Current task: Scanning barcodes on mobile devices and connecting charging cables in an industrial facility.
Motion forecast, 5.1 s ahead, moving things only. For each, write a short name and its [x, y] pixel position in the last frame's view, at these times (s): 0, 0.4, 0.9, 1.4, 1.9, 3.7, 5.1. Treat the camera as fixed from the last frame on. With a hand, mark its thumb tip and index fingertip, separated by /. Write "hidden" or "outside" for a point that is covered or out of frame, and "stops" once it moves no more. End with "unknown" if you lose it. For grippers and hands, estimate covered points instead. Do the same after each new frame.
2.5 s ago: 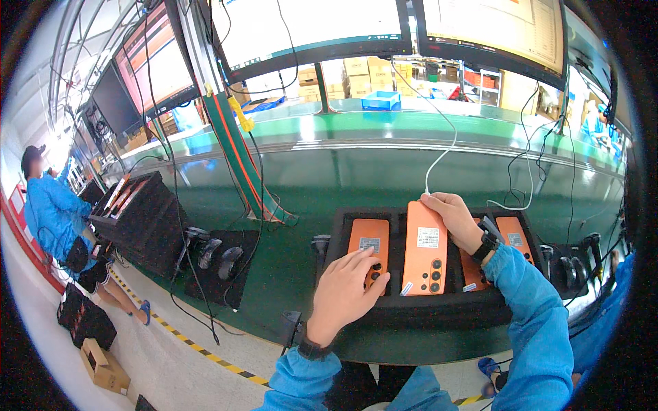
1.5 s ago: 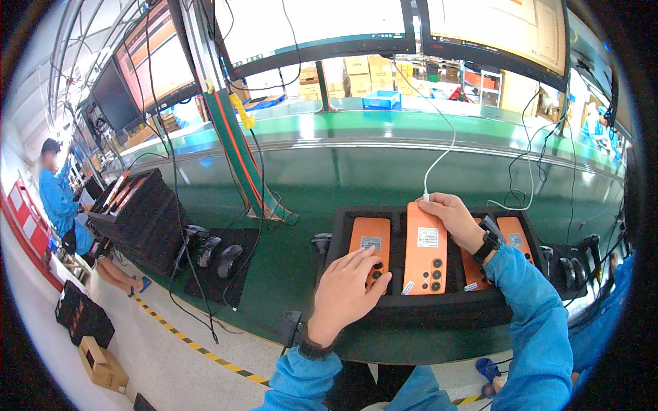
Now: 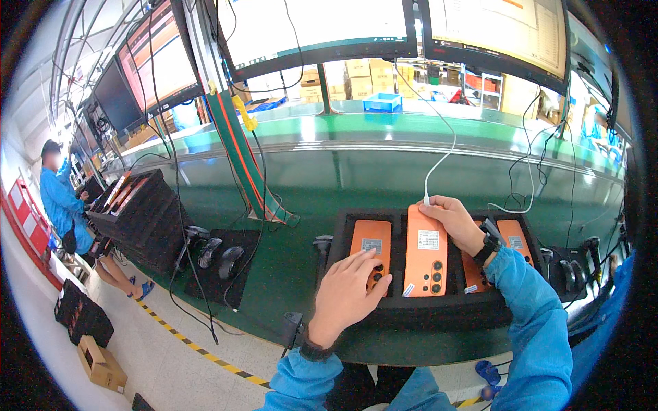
black foam tray of orange phones: [438, 271] [438, 271] [438, 271] [438, 271] [438, 271] [481, 408] hidden
orange smartphone: [426, 250] [429, 253] [425, 250] [415, 254] [422, 262] [462, 400] hidden
white charging cable: [452, 148] [455, 151] [426, 167] [419, 164] hidden [401, 167] [401, 167]
left hand: [387, 278]/[377, 261] [388, 281]/[378, 264] [381, 277]/[372, 264] [372, 274]/[368, 262] [358, 270]/[354, 257] [337, 313]/[375, 327] [551, 347]/[547, 349]
right hand: [422, 207]/[418, 211] [428, 202]/[422, 210] [416, 193]/[416, 200] [409, 189]/[411, 197] [408, 183]/[413, 184] unknown

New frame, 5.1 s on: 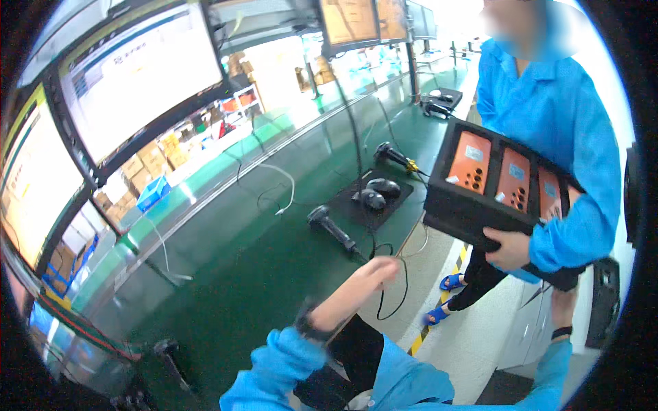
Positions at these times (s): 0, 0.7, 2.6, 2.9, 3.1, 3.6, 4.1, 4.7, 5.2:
black foam tray of orange phones: [509, 195] [526, 175] hidden hidden hidden hidden hidden hidden hidden
left hand: [389, 266]/[396, 265] [363, 375]/[362, 369] [392, 380]/[394, 375] [375, 385]/[374, 380] [387, 383]/[388, 366] [440, 336]/[439, 329] [425, 285]/[418, 288] [425, 244]/[428, 253] [455, 218]/[454, 227]
right hand: [569, 281]/[560, 273] [338, 394]/[335, 390] outside [370, 382]/[363, 365] [415, 359]/[422, 343] [433, 364]/[445, 351] [521, 309]/[520, 316] [506, 210]/[505, 218] [474, 177]/[476, 183]

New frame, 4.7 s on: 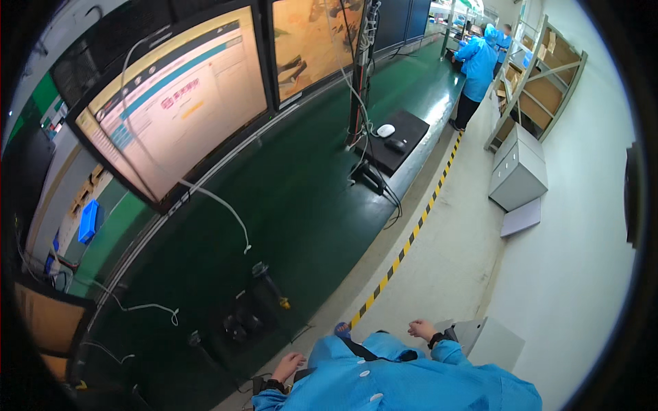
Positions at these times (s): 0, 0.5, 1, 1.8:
left hand: [300, 356]/[303, 358] [341, 334]/[341, 335] [384, 306]/[383, 309] [409, 306]/[404, 309]
right hand: [408, 327]/[406, 329] [401, 263]/[402, 266] [396, 244]/[397, 247] [411, 248]/[413, 249]

